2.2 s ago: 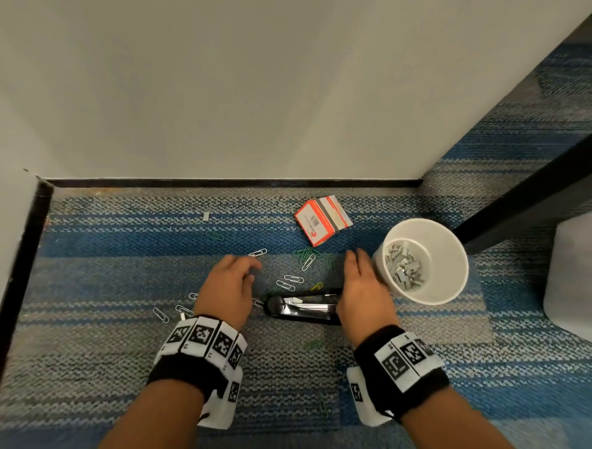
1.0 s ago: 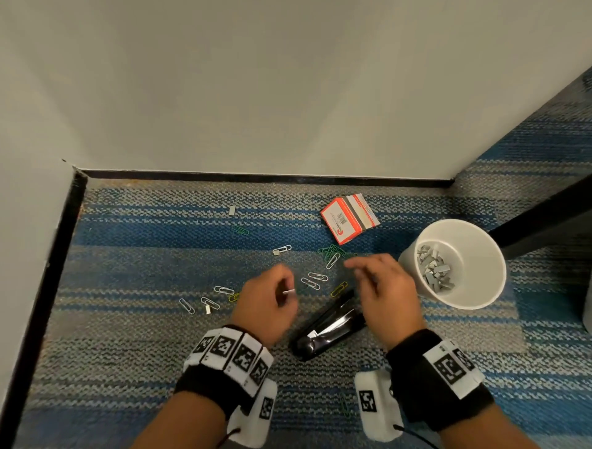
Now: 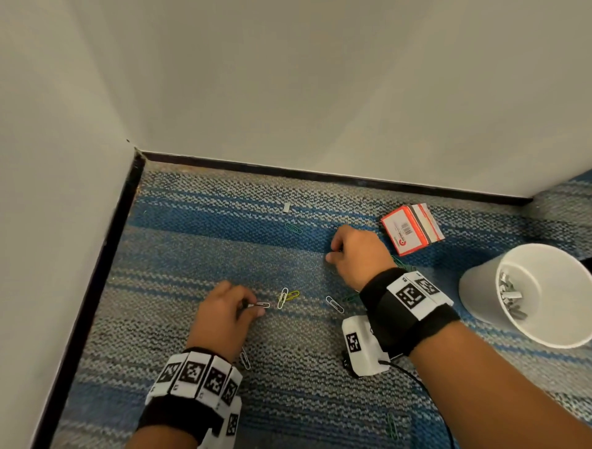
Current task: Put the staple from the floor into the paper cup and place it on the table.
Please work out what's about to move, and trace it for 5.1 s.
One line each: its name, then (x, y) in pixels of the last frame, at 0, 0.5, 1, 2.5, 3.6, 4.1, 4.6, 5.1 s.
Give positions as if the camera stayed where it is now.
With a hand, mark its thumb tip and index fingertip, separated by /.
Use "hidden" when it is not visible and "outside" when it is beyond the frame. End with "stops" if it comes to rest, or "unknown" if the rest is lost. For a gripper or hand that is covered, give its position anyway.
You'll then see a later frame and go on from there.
white paper cup: (531, 294) (531, 294) (531, 294) (531, 294) outside hidden hidden hidden
black stapler: (449, 353) (449, 353) (449, 353) (449, 353) (471, 262) hidden hidden hidden
short silver staple strip: (353, 267) (381, 283) (420, 303) hidden hidden hidden hidden hidden
left hand: (262, 310)/(255, 305) (275, 212)/(278, 212) (329, 208)/(330, 217) (460, 318)/(412, 283) (485, 299)/(483, 272) unknown
right hand: (326, 254)/(333, 248) (340, 251)/(338, 252) (401, 257)/(409, 281) (582, 339)/outside outside unknown

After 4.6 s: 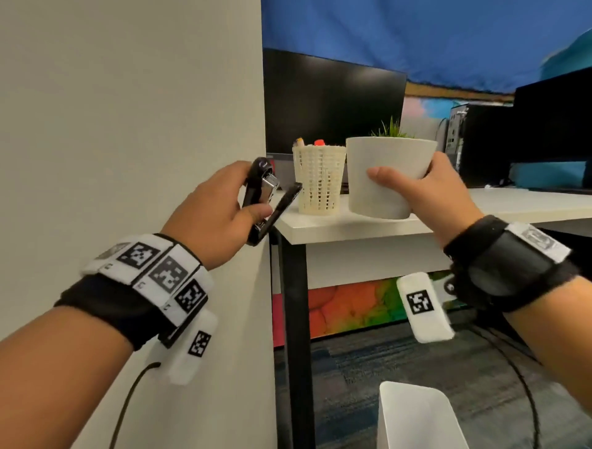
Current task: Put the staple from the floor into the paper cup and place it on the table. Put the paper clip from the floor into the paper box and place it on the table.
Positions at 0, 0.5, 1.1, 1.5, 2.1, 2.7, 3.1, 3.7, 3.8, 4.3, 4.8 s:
white paper cup: (388, 176) (385, 182) (371, 177) (371, 177) (371, 177) hidden hidden hidden hidden hidden hidden
black stapler: (265, 199) (308, 173) (307, 202) (300, 204) (295, 201) hidden hidden hidden hidden hidden hidden
left hand: (268, 204)/(271, 178) (313, 189)/(312, 151) (303, 202)/(315, 180) (295, 203)/(310, 188) (263, 204)/(270, 191) outside outside outside outside outside outside
right hand: (370, 169)/(394, 149) (368, 176)/(403, 165) (351, 158)/(370, 133) (355, 178)/(363, 156) (330, 204)/(327, 191) outside outside outside outside outside outside

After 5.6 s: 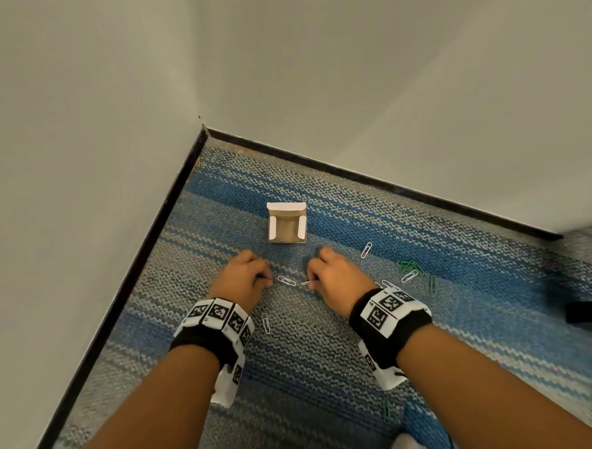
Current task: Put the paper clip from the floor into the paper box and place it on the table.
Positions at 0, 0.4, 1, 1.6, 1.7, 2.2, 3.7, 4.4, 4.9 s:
white paper clip: (307, 282) (315, 275) (328, 264) (298, 255) (291, 244) hidden hidden hidden hidden
white paper clip: (287, 280) (287, 280) (287, 280) (285, 279) (283, 265) hidden hidden hidden hidden
left hand: (270, 280)/(269, 277) (264, 279)/(263, 280) (276, 266)/(278, 271) (277, 279)/(280, 277) (277, 266)/(280, 264) (283, 226)/(287, 216) (341, 289)/(345, 284) (377, 287)/(381, 276) (383, 276)/(378, 278)
right hand: (310, 281)/(311, 278) (332, 275)/(315, 263) (335, 269)/(327, 260) (301, 252)/(302, 254) (294, 243)/(295, 244) (293, 218)/(292, 214) (369, 299)/(368, 283) (391, 288)/(390, 278) (398, 293)/(408, 292)

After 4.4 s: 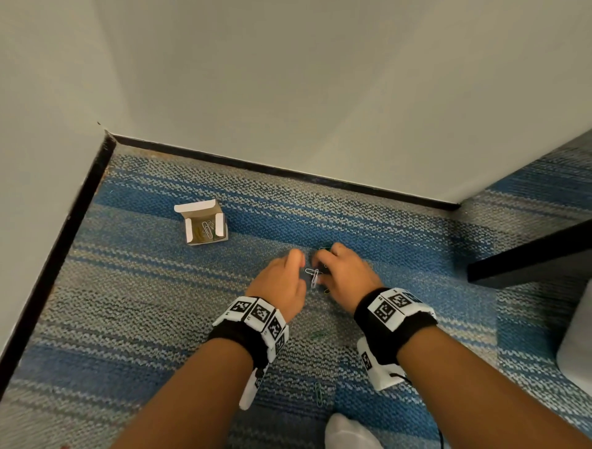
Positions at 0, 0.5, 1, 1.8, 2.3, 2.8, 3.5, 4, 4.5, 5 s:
bunch of white paper clips: (314, 276) (313, 269) (224, 230) hidden hidden hidden hidden hidden hidden hidden
bunch of green paper clips: (332, 252) (332, 252) (332, 252) (332, 252) (337, 259) (341, 266) hidden hidden hidden hidden
left hand: (299, 276)/(302, 265) (305, 265)/(302, 267) (200, 234)/(201, 232) (197, 234)/(188, 198) (288, 275)/(290, 267) (330, 272)/(328, 266) (309, 269)/(317, 251) (309, 285)/(312, 288) (299, 306)/(304, 310) (286, 286)/(294, 290)
right hand: (316, 275)/(315, 265) (321, 278)/(326, 276) (230, 230)/(214, 231) (225, 224)/(235, 196) (328, 251)/(314, 241) (350, 262)/(341, 250) (389, 283)/(365, 277) (328, 340)/(321, 319) (337, 381)/(321, 381) (324, 397)/(323, 380)

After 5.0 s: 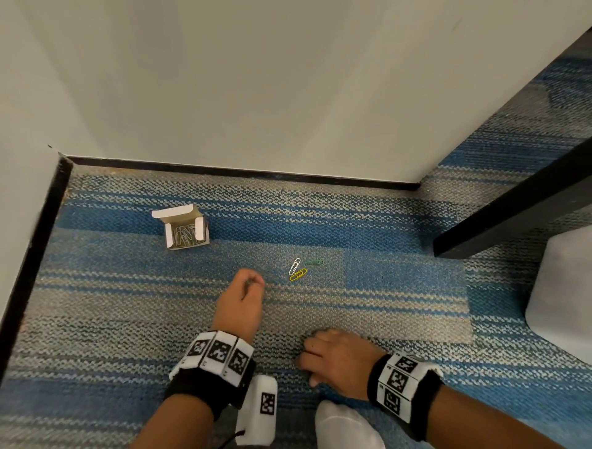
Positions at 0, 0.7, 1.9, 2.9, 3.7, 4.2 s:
yellow paper clip: (299, 274) (299, 274) (299, 274) hidden (171, 235) hidden
white paper clip: (294, 267) (294, 267) (294, 267) hidden (274, 250) hidden
left hand: (259, 285)/(266, 287) (163, 242)/(164, 225) (176, 238)/(155, 207) (296, 266)/(292, 265) (168, 234)/(169, 226) (158, 219)/(155, 217)
right hand: (308, 387)/(307, 371) (204, 238)/(195, 233) (274, 246)/(262, 234) (343, 256)/(334, 251) (280, 249)/(285, 251) (185, 203)/(177, 205)

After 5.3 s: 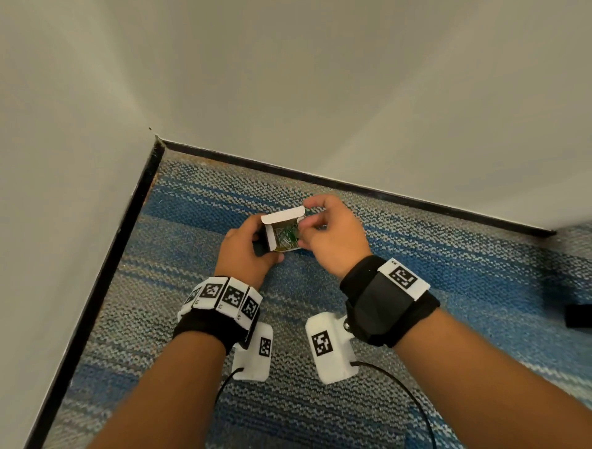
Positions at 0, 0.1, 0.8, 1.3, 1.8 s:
small red and white paper box: (284, 231) (288, 232) (308, 254) (309, 255) (383, 233)
left hand: (280, 257)/(272, 222) (286, 260)/(275, 223) (301, 276)/(294, 237) (303, 274)/(293, 237) (381, 273)/(373, 204)
right hand: (304, 233)/(301, 207) (302, 235)/(305, 209) (319, 265)/(305, 248) (322, 276)/(307, 255) (399, 262)/(385, 223)

